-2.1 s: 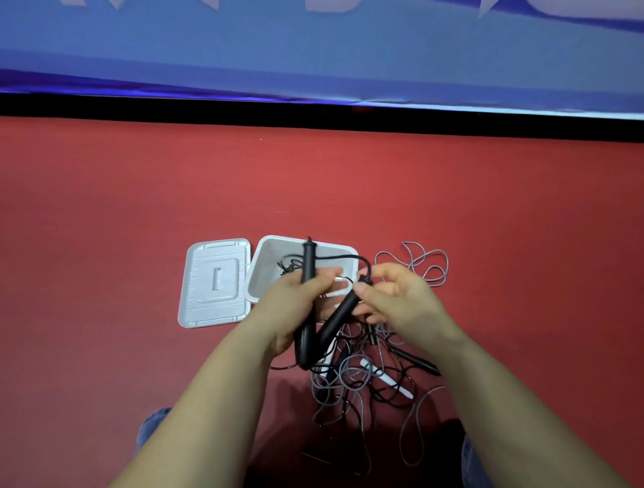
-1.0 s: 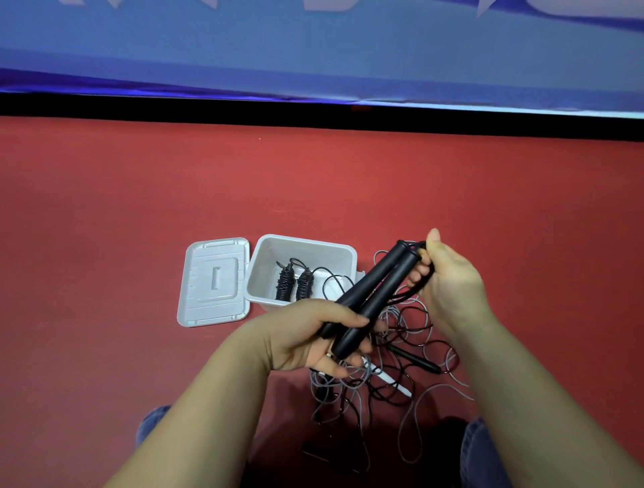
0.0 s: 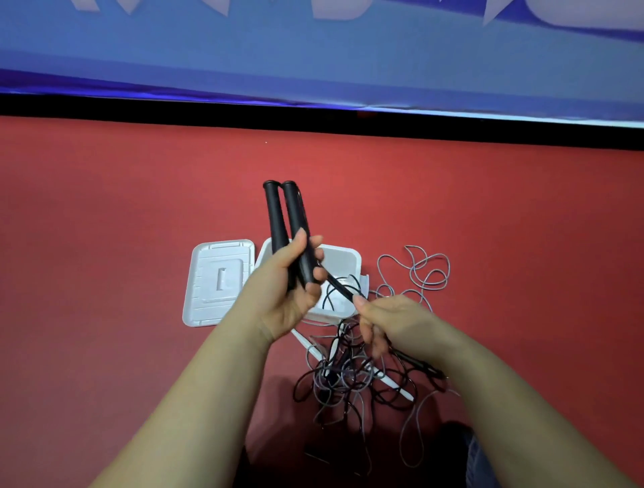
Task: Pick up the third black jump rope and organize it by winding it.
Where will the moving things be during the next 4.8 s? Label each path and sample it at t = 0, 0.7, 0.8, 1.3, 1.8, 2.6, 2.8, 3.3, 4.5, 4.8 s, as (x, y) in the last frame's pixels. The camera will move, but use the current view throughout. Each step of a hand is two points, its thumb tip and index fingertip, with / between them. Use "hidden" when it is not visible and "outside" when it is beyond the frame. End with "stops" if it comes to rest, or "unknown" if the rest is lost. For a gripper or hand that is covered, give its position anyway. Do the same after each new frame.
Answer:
black jump rope with thick handles: (292, 233) (350, 380) (361, 387) (338, 363) (324, 365) (359, 306) (366, 311) (391, 280) (317, 281) (345, 321)
left hand: (314, 232)/(328, 242) (329, 414)/(335, 406) (333, 428)/(348, 421) (322, 397)/(328, 397) (303, 395)/(312, 397) (359, 348)/(370, 348) (362, 349)/(376, 354) (382, 306)/(364, 283) (278, 252)/(282, 278) (322, 272)/(319, 295)
right hand: (350, 296)/(365, 340) (348, 370)/(367, 346) (351, 361)/(365, 344) (390, 263)/(355, 306) (367, 300)/(417, 331) (374, 256)/(391, 289) (378, 258)/(360, 259) (418, 244)/(418, 261) (296, 342)/(320, 361) (340, 305)/(339, 299)

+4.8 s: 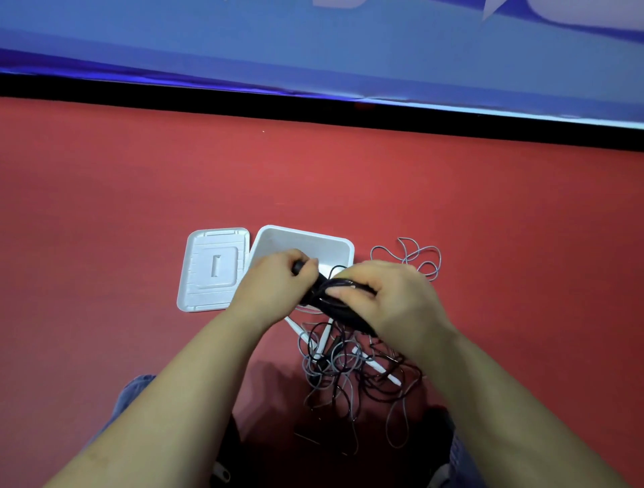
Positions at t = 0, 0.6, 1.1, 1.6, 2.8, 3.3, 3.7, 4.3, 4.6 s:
black jump rope with thick handles: (334, 302) (376, 328) (352, 323) (320, 284) (315, 273) (361, 334) (371, 301) (304, 264) (333, 295)
left hand: (314, 256)/(310, 278) (366, 266)/(346, 303) (330, 277)/(319, 300) (291, 251)/(284, 271) (287, 242)/(283, 265) (341, 282)/(327, 300) (339, 261)/(335, 290) (268, 237)/(268, 262) (314, 259)/(300, 284)
right hand: (329, 285)/(329, 281) (348, 282)/(362, 316) (367, 301)/(378, 296) (380, 300)/(376, 260) (303, 301)/(320, 314) (335, 284)/(364, 313) (333, 261)/(329, 284) (313, 298)/(317, 297) (338, 285)/(338, 278)

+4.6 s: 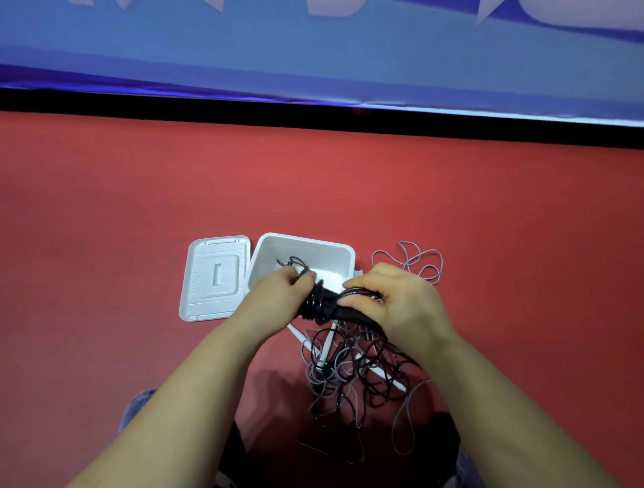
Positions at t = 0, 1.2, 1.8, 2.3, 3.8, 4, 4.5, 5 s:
black jump rope with thick handles: (334, 305) (326, 271) (337, 331) (350, 319) (338, 295) (344, 273) (347, 283) (327, 292)
left hand: (314, 268)/(301, 293) (290, 246)/(290, 271) (327, 288)/(308, 306) (328, 273)/(316, 297) (340, 354)/(362, 333) (354, 338)/(362, 311) (356, 334)/(366, 324) (359, 346)/(349, 338)
right hand: (338, 295)/(339, 287) (326, 288)/(318, 320) (335, 309)/(340, 306) (345, 290)/(353, 324) (332, 312)/(338, 319) (340, 289)/(333, 292) (337, 292)/(333, 302) (364, 310)/(385, 341)

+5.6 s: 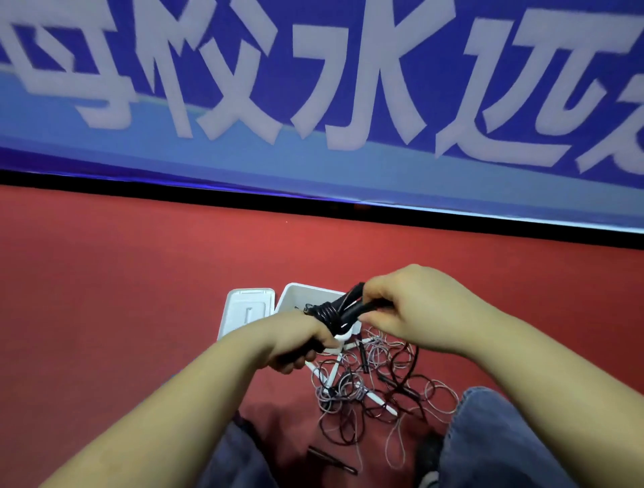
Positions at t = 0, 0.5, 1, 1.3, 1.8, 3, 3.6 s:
black jump rope with thick handles: (332, 317) (348, 377) (375, 391) (366, 340) (327, 327) (347, 326) (338, 334)
left hand: (335, 347)/(321, 345) (323, 419)/(309, 408) (351, 427)/(368, 385) (349, 362)/(357, 327) (305, 339)/(306, 314) (340, 361)/(332, 343) (308, 353)/(312, 331)
right hand: (353, 307)/(358, 303) (356, 311)/(388, 319) (360, 357)/(413, 387) (369, 338)/(392, 366) (356, 372)/(365, 373) (375, 315)/(369, 354) (372, 296)/(380, 319)

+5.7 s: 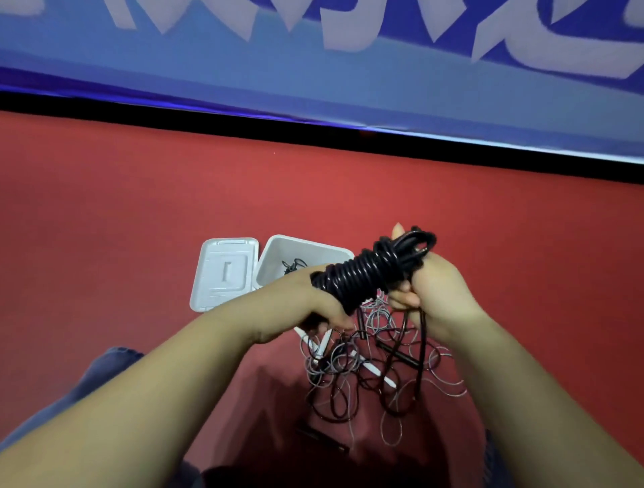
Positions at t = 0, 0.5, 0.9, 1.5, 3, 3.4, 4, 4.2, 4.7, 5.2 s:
black jump rope with thick handles: (364, 275) (351, 266) (347, 279) (311, 278) (343, 293) (332, 307) (335, 305) (337, 302) (336, 300) (342, 296)
left hand: (347, 333)/(347, 310) (355, 310)/(347, 305) (351, 263)/(384, 293) (340, 287)/(336, 276) (379, 298)/(364, 295) (362, 244)/(380, 290) (360, 254)/(363, 252) (356, 248)/(361, 256) (342, 239)/(365, 261) (349, 237)/(369, 253)
right hand: (386, 239)/(395, 276) (376, 236)/(366, 254) (374, 235)/(356, 250) (367, 272)/(353, 274) (368, 258)/(354, 264) (350, 260)/(338, 254) (371, 251)/(368, 252) (365, 250)/(365, 234) (359, 269)/(354, 241) (363, 251)/(381, 243)

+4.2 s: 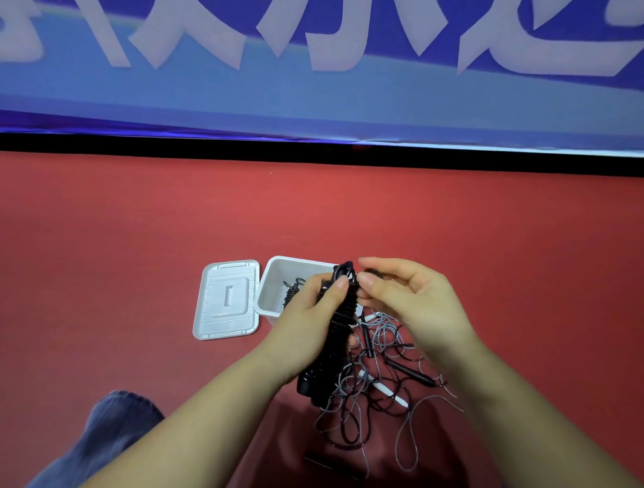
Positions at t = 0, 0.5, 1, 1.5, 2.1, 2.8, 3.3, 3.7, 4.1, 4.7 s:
black jump rope with thick handles: (333, 337) (332, 334) (337, 330) (343, 332) (338, 295) (336, 345) (326, 345) (333, 350) (330, 357) (327, 355)
left hand: (349, 278)/(355, 285) (335, 269)/(360, 289) (341, 268)/(363, 282) (351, 277)/(374, 275) (357, 279)/(350, 259) (350, 285)/(362, 291) (336, 271)/(356, 299) (346, 278)/(364, 301) (348, 282)/(366, 315) (352, 289)/(365, 306)
right hand: (358, 281)/(357, 265) (353, 301)/(345, 273) (356, 281)/(374, 272) (360, 271)/(367, 272) (361, 272)/(365, 267) (353, 284)/(356, 286) (345, 288)/(335, 268) (349, 286)/(354, 284) (347, 297)/(358, 296) (349, 294)/(356, 301)

